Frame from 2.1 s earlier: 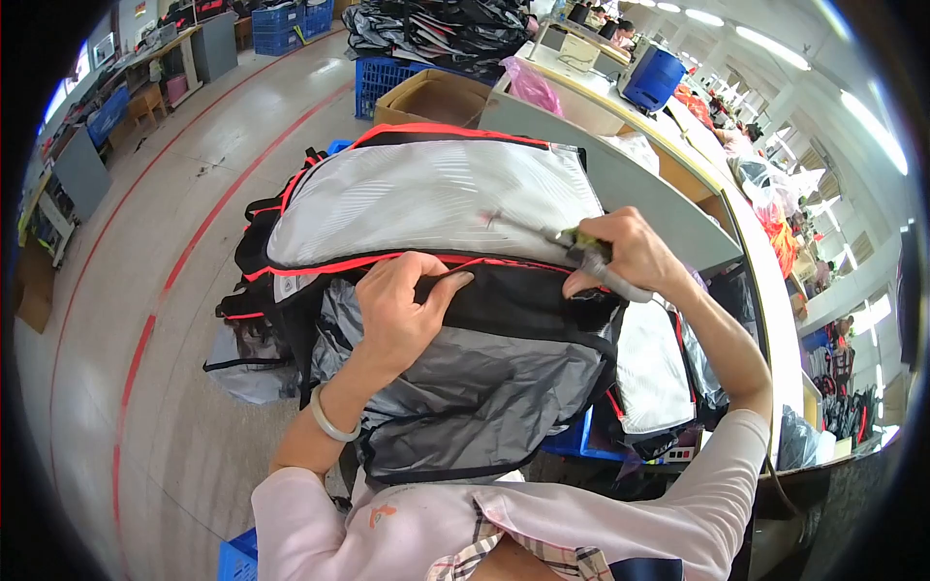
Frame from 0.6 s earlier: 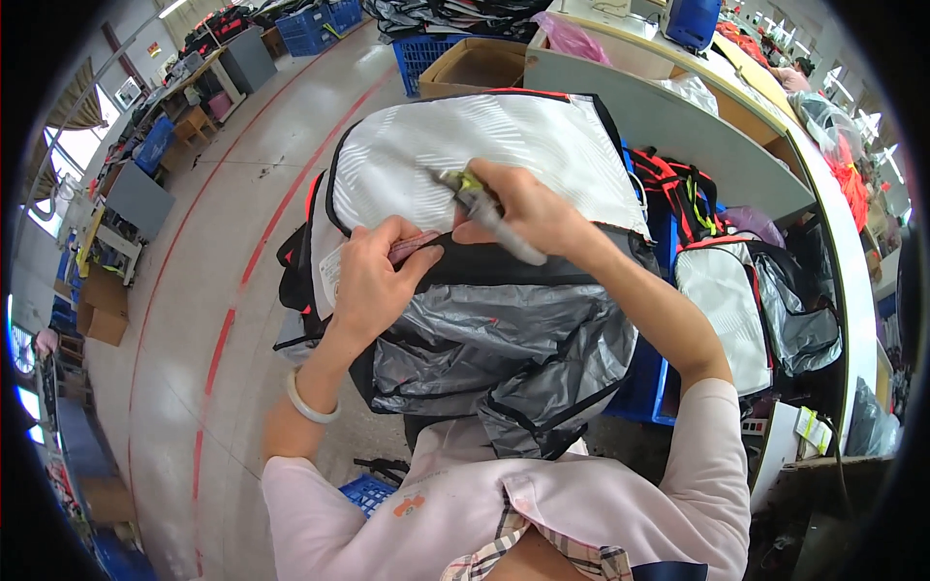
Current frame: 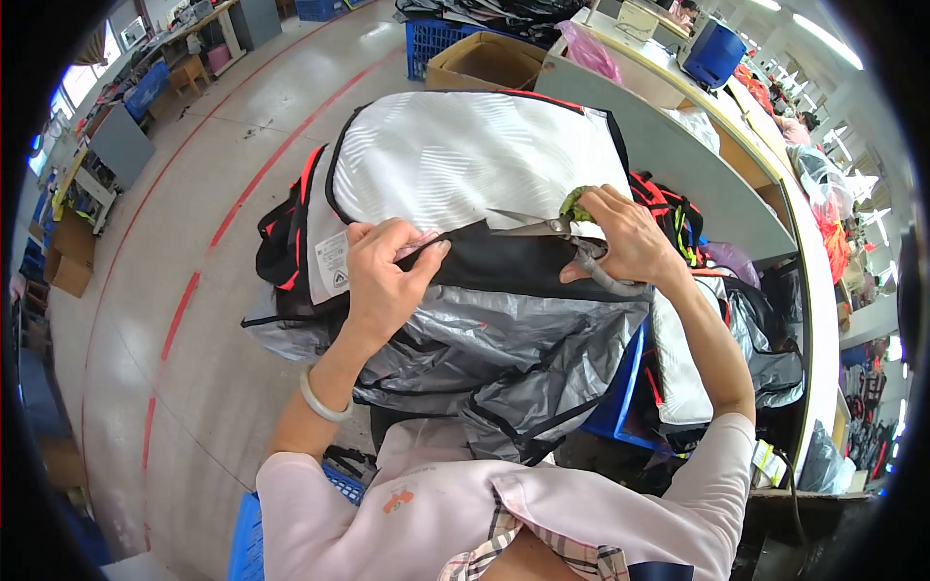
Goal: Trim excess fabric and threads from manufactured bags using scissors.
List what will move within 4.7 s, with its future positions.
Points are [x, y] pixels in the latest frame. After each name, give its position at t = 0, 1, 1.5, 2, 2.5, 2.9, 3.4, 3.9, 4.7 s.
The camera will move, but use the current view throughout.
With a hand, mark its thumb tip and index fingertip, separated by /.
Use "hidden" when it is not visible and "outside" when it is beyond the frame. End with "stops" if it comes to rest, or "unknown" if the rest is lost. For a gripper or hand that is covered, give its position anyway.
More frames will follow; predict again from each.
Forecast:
large scissors with wrapped handles: [561, 228] [530, 222] [505, 232] [490, 233] [567, 189] [648, 213] [791, 253] [834, 406] [593, 205]
gray and black bag with red trim: [465, 261] [469, 259] [465, 260] [459, 262] [468, 265] [518, 249] [620, 224] [728, 365] [728, 365]
gray and black bag with red trim: hidden hidden hidden hidden hidden hidden hidden [519, 261] [467, 256]
left hand: [443, 247]/[418, 254] [441, 254]/[401, 204] [439, 254]/[373, 196] [426, 267]/[360, 208] [425, 282]/[364, 215] [417, 264]/[413, 249] [666, 61]/[685, 46] [633, 192]/[637, 156] [471, 264]/[467, 233]
right hand: [565, 283]/[591, 216] [542, 276]/[557, 214] [523, 286]/[540, 223] [509, 283]/[513, 213] [551, 231]/[587, 195] [628, 226]/[657, 228] [777, 236]/[783, 226] [824, 402]/[827, 422] [570, 212]/[585, 215]

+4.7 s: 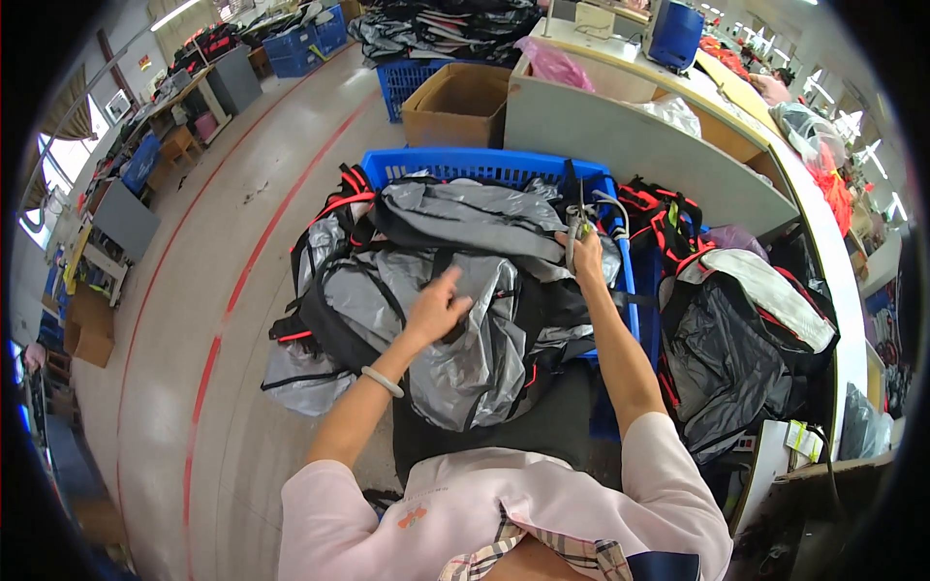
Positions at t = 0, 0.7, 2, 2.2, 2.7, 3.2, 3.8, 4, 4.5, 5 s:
large scissors with wrapped handles: [578, 221] [671, 288] [670, 364] [759, 324] [679, 338] [677, 315] [659, 269] [659, 273] [659, 268] [592, 264]
gray and black bag with red trim: [458, 298] [499, 311] [591, 298] [715, 304] [552, 383] [547, 365] [527, 356] [527, 356] [514, 356] [493, 359]
left hand: [466, 303]/[458, 274] [457, 478]/[452, 474] [472, 136]/[465, 102] [423, 85]/[392, 67] [519, 276]/[525, 261] [531, 242]/[507, 258] [519, 254]/[498, 268] [514, 258]/[499, 269] [498, 262]/[496, 266] [493, 267]/[498, 267]
right hand: [556, 233]/[573, 233] [646, 303]/[645, 305] [635, 362]/[663, 348] [716, 318]/[744, 299] [645, 337]/[669, 335] [644, 317]/[665, 313] [663, 307]/[678, 258] [665, 310]/[678, 263] [660, 309]/[676, 262] [600, 308]/[616, 250]

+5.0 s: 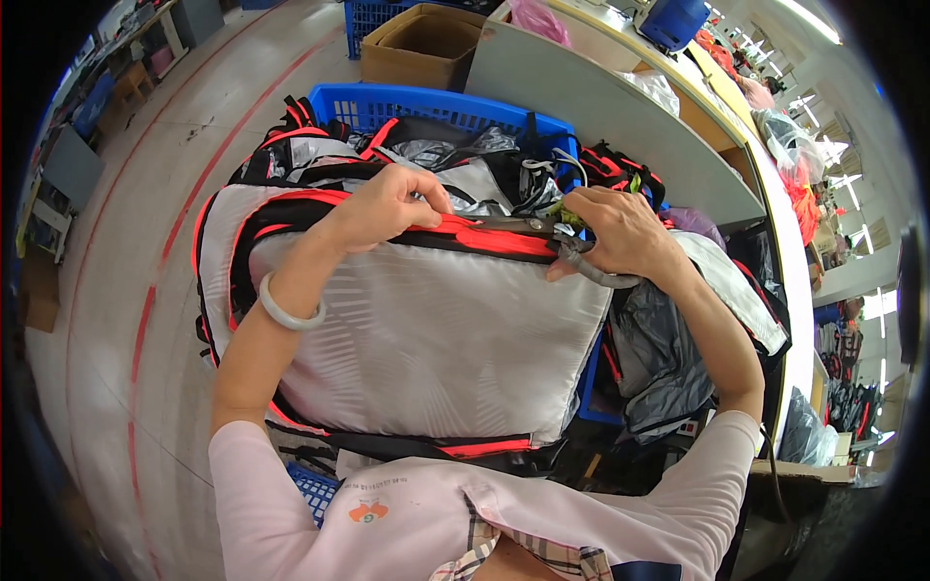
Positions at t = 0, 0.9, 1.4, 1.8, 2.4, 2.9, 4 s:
large scissors with wrapped handles: [552, 229] [370, 178] [462, 131] [452, 206] [437, 210] [435, 207] [610, 367]
gray and black bag with red trim: [429, 334] [389, 343] [381, 338] [387, 344] [388, 341] [389, 343] [462, 287]
left hand: [436, 220]/[442, 221] [341, 217]/[348, 216] [311, 217]/[319, 220] [309, 228]/[309, 228] [308, 227]/[308, 226] [313, 228]/[310, 229] [450, 195]/[443, 189]
right hand: [556, 279]/[581, 218] [366, 229]/[382, 183] [422, 205]/[466, 139] [456, 264]/[485, 200] [446, 263]/[479, 207] [440, 272]/[462, 189] [575, 376]/[589, 359]

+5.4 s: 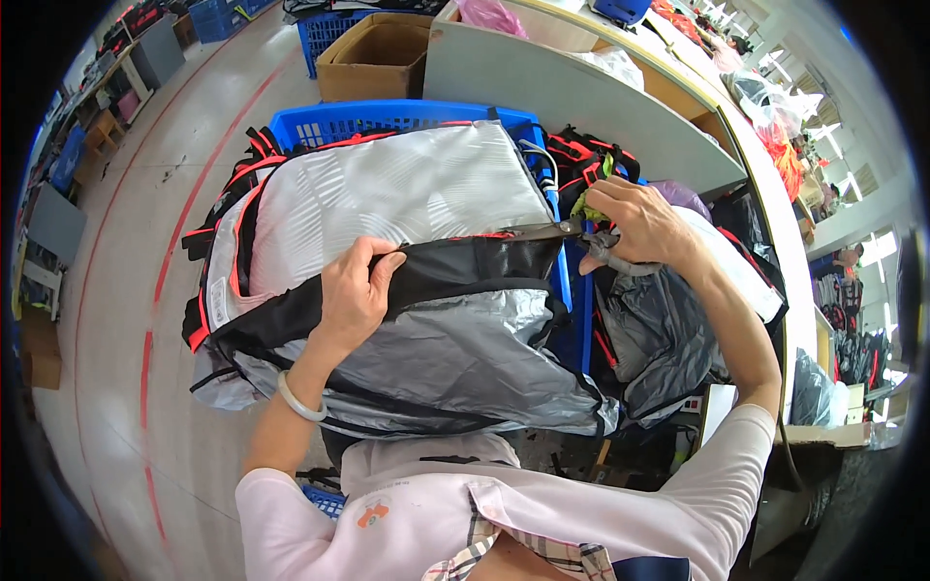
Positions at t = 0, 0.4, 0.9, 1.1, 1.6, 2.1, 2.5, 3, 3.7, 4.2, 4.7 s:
large scissors with wrapped handles: [573, 229] [579, 235] [497, 236] [495, 239] [526, 205] [316, 254] [329, 268] [406, 256] [387, 260] [376, 279] [384, 255]
gray and black bag with red trim: [400, 283] [403, 282] [399, 297] [409, 303] [407, 296] [399, 289] [408, 278] [414, 285] stops
left hand: [401, 255]/[387, 252] [400, 255]/[384, 256] [396, 291]/[367, 286] [394, 293]/[364, 293] [289, 312]/[267, 301] [313, 329]/[288, 318] [317, 297]/[297, 309] [317, 300]/[293, 321] [317, 320]/[288, 319] [313, 322]/[255, 311] [318, 333]/[258, 305]
right hand: [589, 274]/[598, 208] [594, 283]/[601, 227] [515, 286]/[519, 218] [511, 288]/[515, 222] [507, 249]/[528, 212] [330, 297]/[334, 266] [345, 267]/[344, 243] [428, 303]/[430, 233] [403, 307]/[414, 247] [394, 324]/[403, 263] [403, 295]/[421, 245]

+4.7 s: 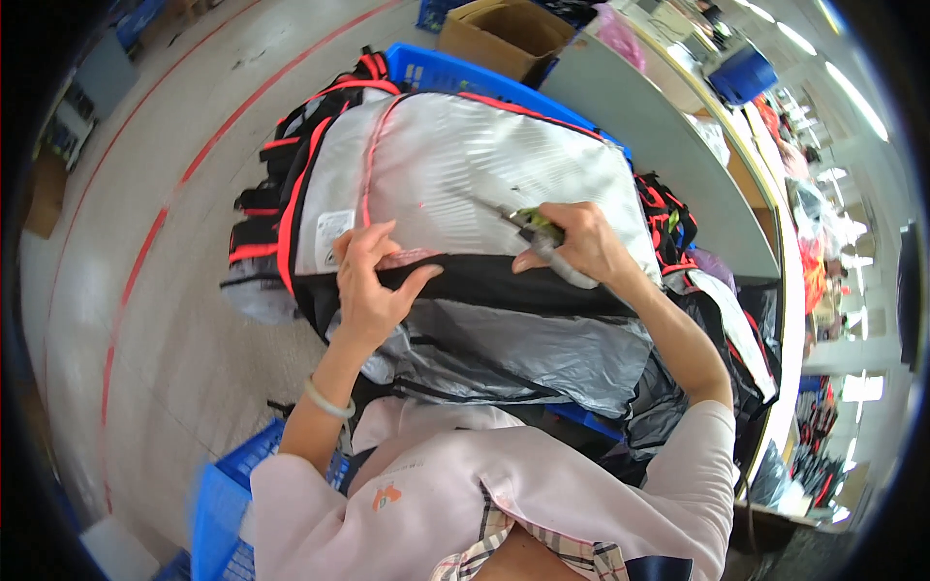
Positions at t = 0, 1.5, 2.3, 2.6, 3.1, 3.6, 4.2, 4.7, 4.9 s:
large scissors with wrapped handles: [526, 227] [808, 403] [595, 186] [653, 86] [620, 474] [651, 424] [697, 304] [702, 381] [687, 362]
gray and black bag with red trim: [472, 261] [730, 303] stops
gray and black bag with red trim: hidden [466, 237] [433, 222] [499, 191] [598, 346] [609, 296] [546, 378] [564, 383] [549, 377]
left hand: [439, 275]/[393, 222] [476, 252]/[471, 212] [487, 318]/[481, 271] [576, 288]/[556, 234] [696, 242]/[695, 196] [714, 190]/[667, 147] [583, 301]/[585, 247] [557, 329]/[563, 318] [547, 305]/[543, 298]
right hand: [532, 270]/[561, 232] [803, 384]/[803, 381] [577, 202]/[584, 199] [633, 121]/[652, 114] [582, 468]/[600, 467] [643, 411]/[650, 418] [663, 313]/[685, 298] [673, 371]/[689, 373] [663, 348]/[677, 355]

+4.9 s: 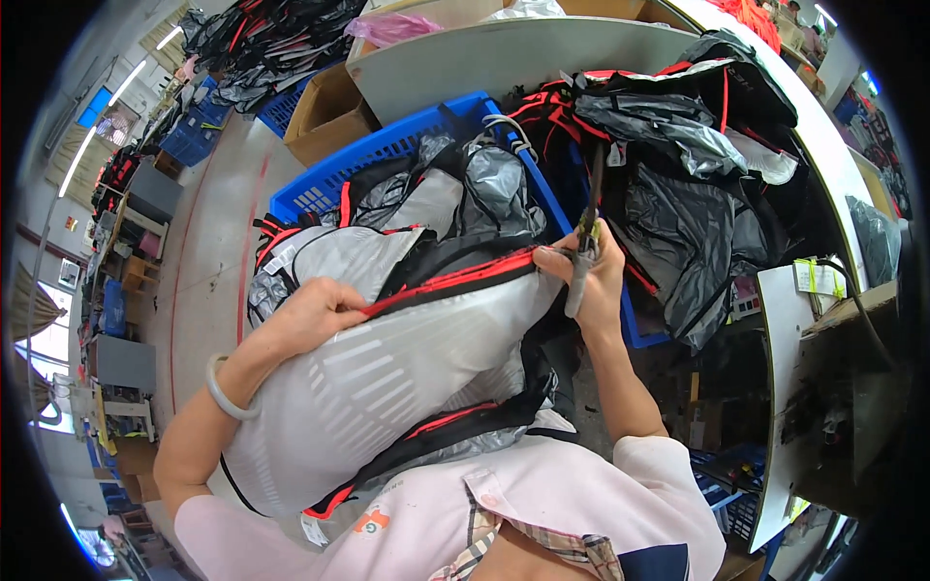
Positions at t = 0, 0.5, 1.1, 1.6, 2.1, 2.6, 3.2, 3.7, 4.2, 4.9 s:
large scissors with wrapped handles: [587, 240] [599, 214] [526, 204] [482, 71] [545, 188] [359, 190] [284, 205] [367, 203] [365, 220] [349, 234]
gray and black bag with red trim: [400, 378] [409, 315] [398, 312] [348, 253] [387, 366] [367, 349] [346, 337] [333, 349] stops
left hand: [368, 326]/[372, 320] [408, 201]/[407, 200] [393, 211]/[386, 222] [366, 100]/[361, 110] [322, 313]/[323, 303] [293, 278]/[281, 289] [269, 276]/[277, 277] [280, 301]/[288, 306] stops
right hand: [538, 254]/[569, 244] [564, 218]/[591, 218] [537, 247]/[549, 190] [462, 105]/[479, 77] [521, 210]/[536, 185] [356, 232]/[364, 190] [289, 253]/[294, 222] [390, 248]/[373, 180] [394, 259]/[385, 199] [377, 272]/[369, 205]

